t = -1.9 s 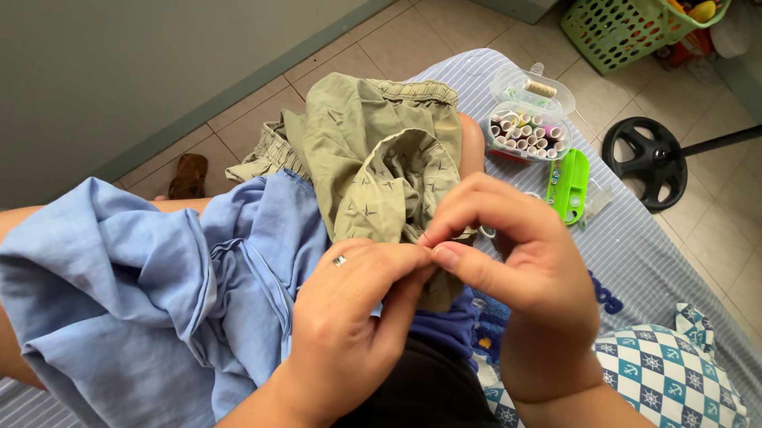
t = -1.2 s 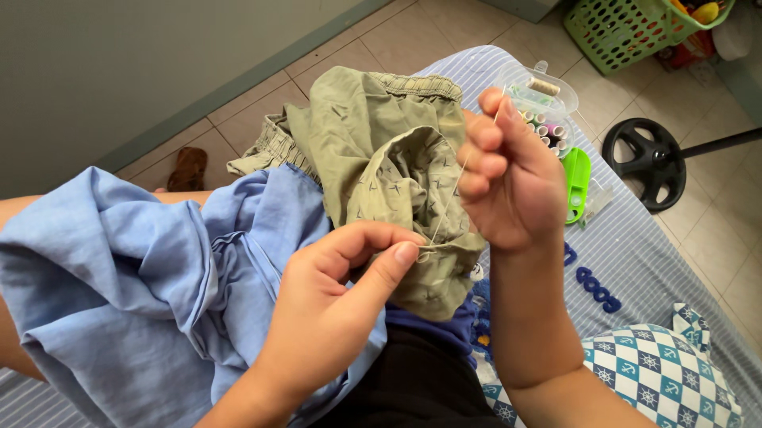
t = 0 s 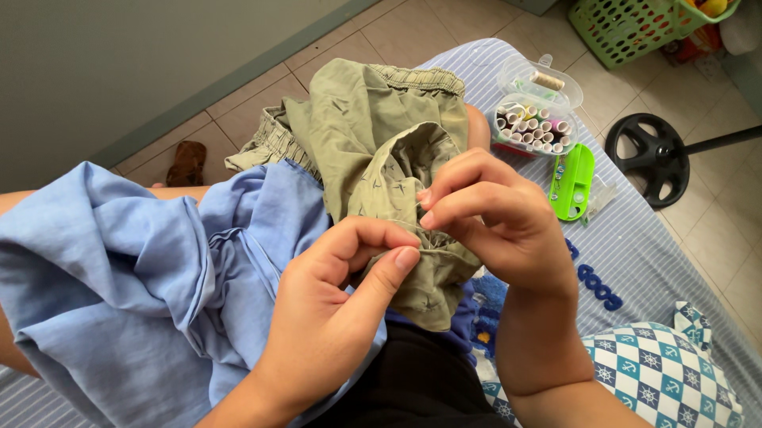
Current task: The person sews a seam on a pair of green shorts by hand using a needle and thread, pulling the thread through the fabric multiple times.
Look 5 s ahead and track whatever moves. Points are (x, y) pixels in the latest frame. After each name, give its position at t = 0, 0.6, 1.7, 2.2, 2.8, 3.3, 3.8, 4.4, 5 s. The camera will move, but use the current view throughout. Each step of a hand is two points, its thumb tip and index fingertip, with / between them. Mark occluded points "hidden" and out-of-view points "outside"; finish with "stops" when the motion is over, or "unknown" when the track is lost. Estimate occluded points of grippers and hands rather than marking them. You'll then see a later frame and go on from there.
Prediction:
sewing needle with thread: (426, 229) (427, 237) (415, 236) (417, 240) hidden hidden (439, 251) (433, 250) (436, 243)
left hand: (407, 260)/(411, 251) (408, 260)/(414, 250) (410, 254)/(408, 246) (409, 246)/(408, 238) (405, 239)/(401, 231) (405, 246)/(399, 236) (412, 255)/(403, 241) (422, 258)/(412, 251) (418, 258)/(416, 238)
right hand: (430, 224)/(431, 224) (429, 230)/(430, 229) (431, 236)/(434, 242) (418, 262)/(424, 243) (606, 286)/(598, 270) (704, 280)/(692, 266) (458, 275)/(460, 267) (449, 260)/(453, 256) (449, 269)/(462, 245)

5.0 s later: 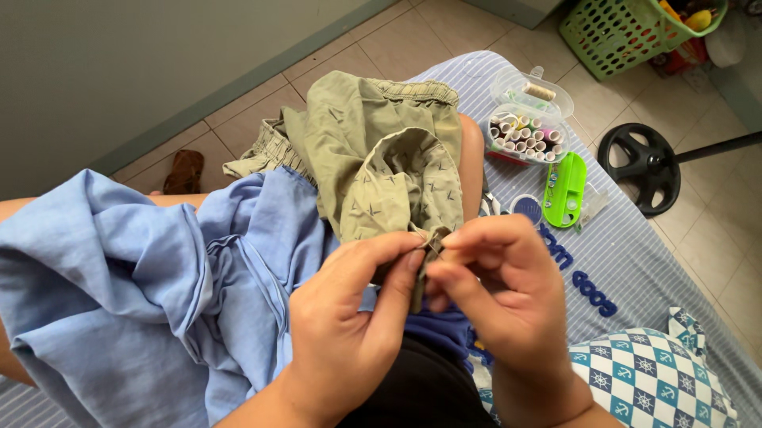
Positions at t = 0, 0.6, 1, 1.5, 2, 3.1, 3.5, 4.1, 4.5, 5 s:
olive green shorts: (375, 169) (377, 167) (353, 156) (354, 160) (360, 162) stops
sewing needle with thread: (431, 244) (418, 245) (408, 247) (475, 140) (525, 99) (415, 246) (416, 256) (415, 244) (412, 257) (409, 244)
left hand: (414, 259)/(412, 238) (397, 262)/(399, 248) (398, 266)/(396, 256) (392, 257)/(401, 255) (395, 261)/(403, 261) (399, 267)/(404, 262) (403, 268)/(408, 267) (401, 264)/(409, 264) (400, 259)/(409, 261) (396, 253)/(402, 256)
right hand: (445, 269)/(457, 246) (496, 238)/(500, 228) (418, 246)/(420, 247) (485, 133)/(466, 135) (529, 109)/(519, 123) (422, 232)/(419, 233) (418, 243)/(418, 238) (413, 233)/(416, 222) (419, 247)/(430, 223) (433, 267)/(433, 242)

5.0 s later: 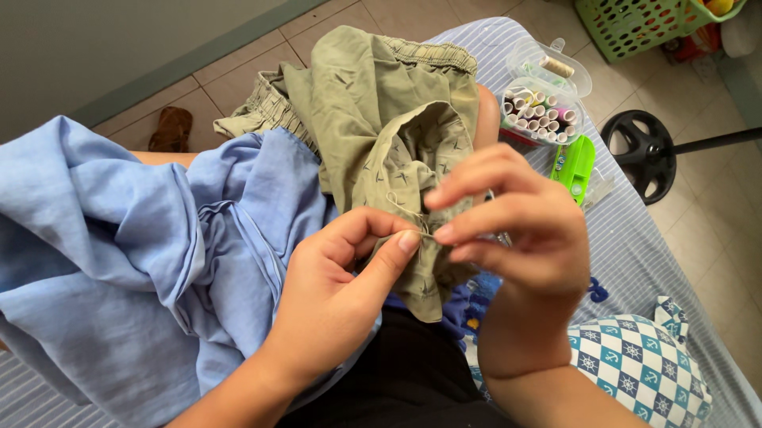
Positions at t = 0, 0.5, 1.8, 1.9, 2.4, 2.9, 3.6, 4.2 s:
olive green shorts: (379, 143) (381, 144) (388, 142) (390, 143) (392, 146) (413, 150) (552, 179) (464, 179)
sewing needle with thread: (429, 237) hidden (453, 227) hidden hidden hidden hidden hidden
left hand: (409, 243)/(415, 246) (424, 244)/(426, 241) (435, 243)/(439, 231) (432, 236)/(434, 225) (423, 232)/(422, 221) (463, 194)/(456, 199) (468, 191)/(426, 201) (465, 226)/(436, 208)
right hand: (453, 262)/(457, 237) (459, 278)/(465, 277) (503, 246)/(481, 225) (497, 256)/(470, 215) (554, 193)/(548, 181) (529, 257)/(524, 265) outside (727, 238)/(706, 236)

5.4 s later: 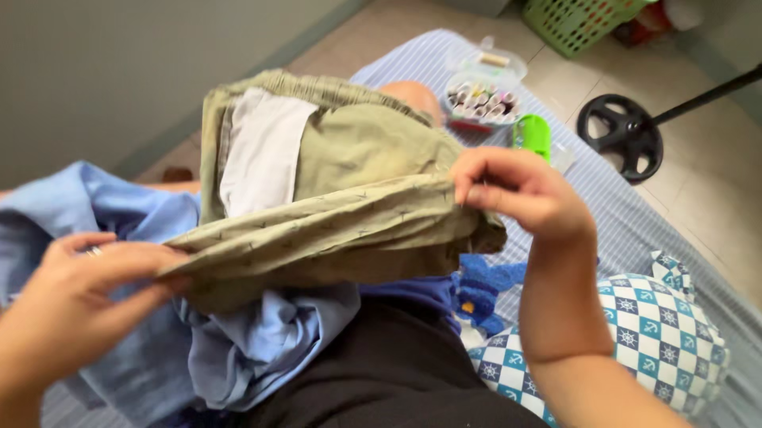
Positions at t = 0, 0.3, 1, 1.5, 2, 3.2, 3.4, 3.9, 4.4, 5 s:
olive green shorts: (345, 190) (334, 177) (300, 183) (295, 183) (286, 182) (288, 182) (293, 186) (286, 196) (281, 194) (287, 195)
sewing needle with thread: hidden hidden (498, 189) (398, 212) (386, 212) (395, 226) (387, 236) (382, 219) hidden hidden
left hand: (173, 291)/(183, 269) (248, 237)/(238, 187) (383, 240)/(380, 226) (382, 243)/(379, 231) (376, 240)/(368, 225) (380, 237)/(378, 236) (378, 228)/(376, 228) (378, 230)/(369, 229) (377, 227)/(362, 224) (368, 228)/(364, 215)
right hand: (473, 198)/(466, 196) (466, 240)/(458, 230) (495, 194)/(485, 188) (398, 199)/(391, 197) (393, 201)/(383, 194) (405, 211)/(395, 213) (396, 211)/(399, 197) (389, 238)/(388, 230) (569, 195)/(543, 193) (540, 220)/(531, 198)

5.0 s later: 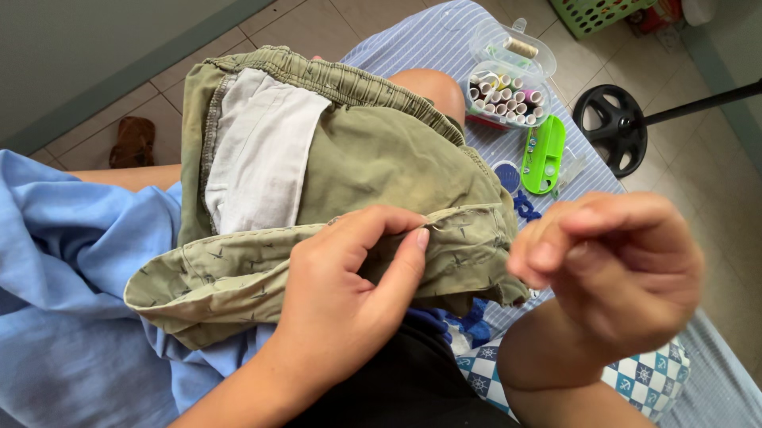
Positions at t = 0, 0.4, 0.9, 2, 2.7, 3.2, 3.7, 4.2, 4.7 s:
olive green shorts: (330, 194) (330, 194) (325, 191) (321, 192) (323, 196) (322, 196) (321, 192) (314, 191) (314, 192)
sewing needle with thread: hidden hidden (435, 238) (425, 230) (428, 240) (476, 152) (454, 30) (436, 130) (418, 230)
left hand: (417, 241)/(414, 226) (417, 237)/(412, 222) (417, 249)/(405, 237) (408, 247)/(397, 234) (424, 258)/(423, 245) (416, 263)/(416, 250) (412, 257)/(425, 250) (396, 255)/(395, 243) (400, 259)/(398, 245)
right hand: (605, 253)/(601, 230) (706, 264)/(685, 236) (454, 250)/(463, 235) (447, 263)/(457, 236) (438, 240)/(431, 227) (491, 126)/(482, 140) (465, 53)/(450, 61) (442, 168)/(437, 166) (427, 209)/(416, 205)

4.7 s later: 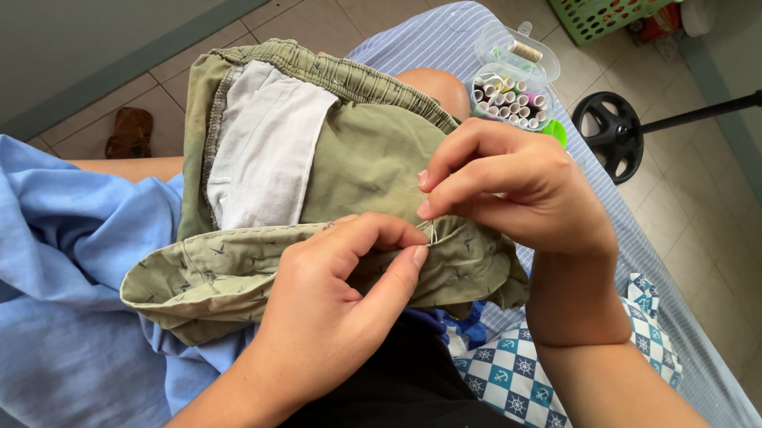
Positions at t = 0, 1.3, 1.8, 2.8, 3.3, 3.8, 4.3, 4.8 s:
olive green shorts: (331, 189) (333, 191) (336, 191) (337, 197) (335, 198) (338, 198) (346, 199) (338, 192)
sewing needle with thread: (433, 231) (440, 248) (441, 249) (443, 246) (492, 269) (721, 241) (752, 218) (451, 241)
left hand: (417, 260)/(414, 246) (424, 259)/(425, 257) (426, 261)/(426, 255) (422, 251)/(417, 240) (423, 248)/(423, 244) (430, 245)/(421, 230) (433, 241)/(425, 230) (410, 246)/(399, 235)
right hand: (443, 210)/(434, 206) (456, 223)/(444, 223) (439, 226)/(432, 221) (454, 289)/(456, 273) (442, 258)/(453, 246) (673, 293)/(668, 235) (723, 260)/(687, 237) (465, 257)/(475, 223)

